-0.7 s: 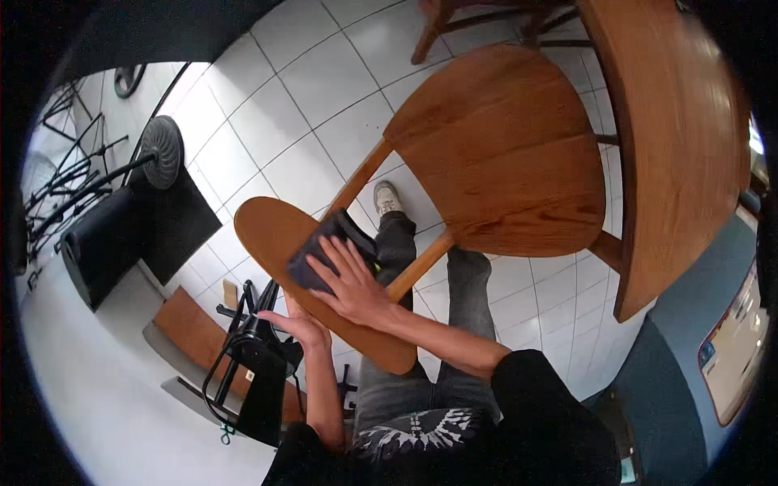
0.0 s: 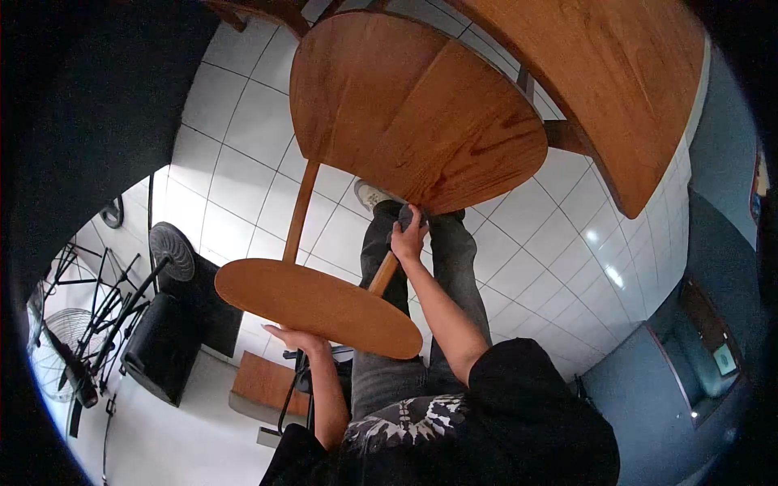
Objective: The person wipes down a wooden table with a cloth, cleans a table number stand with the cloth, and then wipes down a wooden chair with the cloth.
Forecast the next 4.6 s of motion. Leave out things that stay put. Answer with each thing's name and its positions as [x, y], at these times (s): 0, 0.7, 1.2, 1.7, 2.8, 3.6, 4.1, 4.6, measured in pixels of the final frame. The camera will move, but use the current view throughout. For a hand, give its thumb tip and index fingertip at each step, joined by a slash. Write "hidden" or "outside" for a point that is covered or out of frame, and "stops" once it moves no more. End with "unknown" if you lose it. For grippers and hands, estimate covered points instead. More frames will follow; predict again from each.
dark gray cloth: [406, 217] [349, 268] [309, 182] [311, 123] [344, 109] [482, 261] [384, 282] [458, 207]
wooden chair with oval backrest: [395, 140] [388, 137] [378, 146] [391, 135] [376, 150] [410, 132] [415, 120] [423, 104]
left hand: [264, 327]/[278, 299] [281, 315]/[284, 298] [282, 319]/[287, 301] [284, 318]/[290, 300] [277, 307]/[288, 290] [279, 277]/[278, 271] [293, 233]/[270, 229] [363, 139]/[323, 131]
right hand: [390, 228]/[411, 206] [345, 265]/[340, 237] [279, 226]/[306, 220] [300, 156]/[309, 142] [352, 147]/[327, 124] [475, 259]/[484, 247] [376, 318]/[357, 279] [452, 233]/[438, 192]

